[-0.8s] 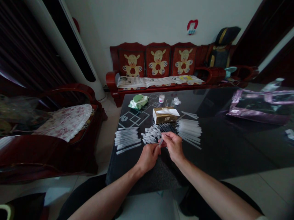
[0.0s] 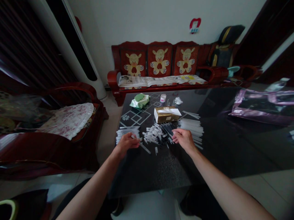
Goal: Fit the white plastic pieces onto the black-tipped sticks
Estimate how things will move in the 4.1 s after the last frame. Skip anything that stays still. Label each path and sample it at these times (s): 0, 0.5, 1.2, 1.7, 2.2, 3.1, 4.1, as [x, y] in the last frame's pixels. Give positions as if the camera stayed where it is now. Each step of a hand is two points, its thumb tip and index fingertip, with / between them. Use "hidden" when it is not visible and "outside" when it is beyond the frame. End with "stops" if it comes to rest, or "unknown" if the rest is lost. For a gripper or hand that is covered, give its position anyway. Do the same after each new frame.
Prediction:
translucent white pen barrel: [142, 145] [136, 151] [134, 149] [130, 150] stops
translucent white pen barrel: hidden [191, 144] [193, 142] [172, 146] [145, 138] [147, 139] [145, 136]
left hand: [141, 139]/[137, 138] [129, 151]/[131, 150] [137, 150]/[139, 148] [159, 145]/[159, 145] [146, 132]/[146, 137] [148, 134]/[148, 138] [136, 130]/[139, 131]
right hand: [173, 131]/[171, 131] [180, 138]/[178, 140] [195, 141]/[193, 141] [173, 147]/[174, 148] [170, 141]/[168, 143] [177, 134]/[176, 135] [171, 148]/[173, 149]

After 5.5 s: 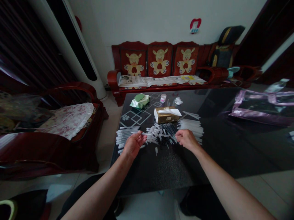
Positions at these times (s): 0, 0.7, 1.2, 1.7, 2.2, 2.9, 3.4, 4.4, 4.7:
translucent white pen barrel: [145, 134] [147, 138] stops
thin black-tipped pen refill: hidden [165, 140] [160, 142] stops
left hand: [141, 132]/[141, 133] [145, 134]/[145, 135] [148, 134]/[147, 135] [148, 134]/[147, 135] stops
right hand: [175, 136]/[175, 138] [167, 141]/[166, 141] [161, 141]/[161, 140] [160, 142]/[160, 140] [160, 141]/[160, 139] [161, 138]/[161, 141] [161, 136]/[160, 141] [160, 138]/[160, 143] [161, 138]/[161, 145]

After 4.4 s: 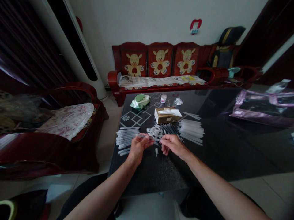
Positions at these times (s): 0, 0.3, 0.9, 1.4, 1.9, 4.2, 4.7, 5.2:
translucent white pen barrel: [148, 139] [148, 139] [147, 141] [155, 150] [161, 145] hidden [183, 156] [138, 129]
white pen cap: [157, 152] [157, 152] [157, 150] [165, 135] [167, 140] hidden [184, 156] [136, 124]
left hand: [150, 136]/[149, 136] [150, 136]/[150, 137] [149, 136]/[152, 137] [160, 146]/[164, 149] [163, 145]/[166, 151] unknown
right hand: [161, 139]/[161, 144] [161, 139]/[162, 146] [157, 152]/[156, 150] [168, 131]/[167, 131] [167, 136]/[167, 136] outside outside [241, 166]/[231, 159]

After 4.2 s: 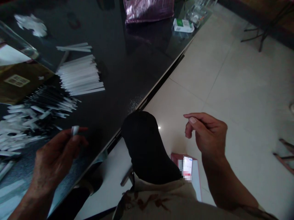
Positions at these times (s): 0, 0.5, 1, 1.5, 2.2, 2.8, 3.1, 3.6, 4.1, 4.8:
translucent white pen barrel: hidden [67, 130] outside outside outside stops
translucent white pen barrel: hidden hidden hidden hidden [91, 91] [27, 151] outside outside outside outside
thin black-tipped pen refill: hidden hidden hidden hidden hidden hidden hidden [57, 104] [27, 124] [18, 126]
right hand: [191, 119]/[186, 116] [191, 117]/[185, 114] [22, 124]/[35, 113] [40, 96]/[53, 96] [93, 93]/[93, 92] [40, 146]/[47, 146] [58, 102]/[65, 102] [55, 101]/[61, 103] [31, 127]/[48, 124] [23, 128]/[41, 127]

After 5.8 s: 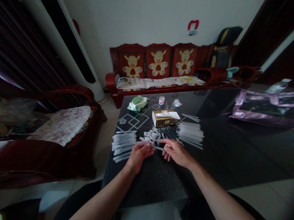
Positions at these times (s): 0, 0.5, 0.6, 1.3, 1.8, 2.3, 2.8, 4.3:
translucent white pen barrel: [152, 146] [146, 144] stops
left hand: [150, 143]/[150, 144] [144, 142]/[145, 141] [144, 142]/[145, 141] [142, 140]/[143, 139] [142, 140]/[143, 139] [143, 140]/[143, 140] [143, 141]/[144, 140] [148, 142]/[147, 142]
right hand: [165, 147]/[159, 142] [165, 141]/[163, 142] [166, 140]/[164, 142] [170, 140]/[168, 136] [166, 145]/[164, 144] [167, 145]/[164, 146] [166, 144]/[165, 146] [159, 143]/[159, 145]

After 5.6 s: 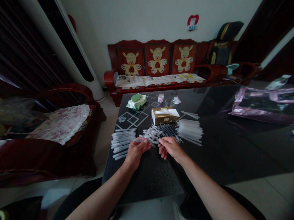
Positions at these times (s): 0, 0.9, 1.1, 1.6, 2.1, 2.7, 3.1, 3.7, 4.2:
translucent white pen barrel: [145, 141] [146, 140] [147, 141] [141, 140] [155, 154] [158, 150] [158, 149] [148, 153] [122, 130]
white pen cap: hidden hidden hidden hidden [165, 139] [163, 141] [163, 144] [150, 142] [114, 128]
left hand: [147, 140]/[146, 140] [147, 139]/[147, 139] [147, 139]/[147, 139] [143, 136]/[141, 137] [158, 149]/[163, 154] [158, 148]/[163, 156] [159, 147]/[161, 157] [152, 147]/[150, 150] [123, 129]/[116, 124]
right hand: [159, 138]/[159, 145] [158, 140]/[159, 145] [162, 136]/[161, 144] [165, 148]/[165, 146] [166, 136]/[164, 135] [164, 136]/[161, 136] [163, 137]/[161, 141] [168, 134]/[164, 133] [169, 136]/[166, 136]

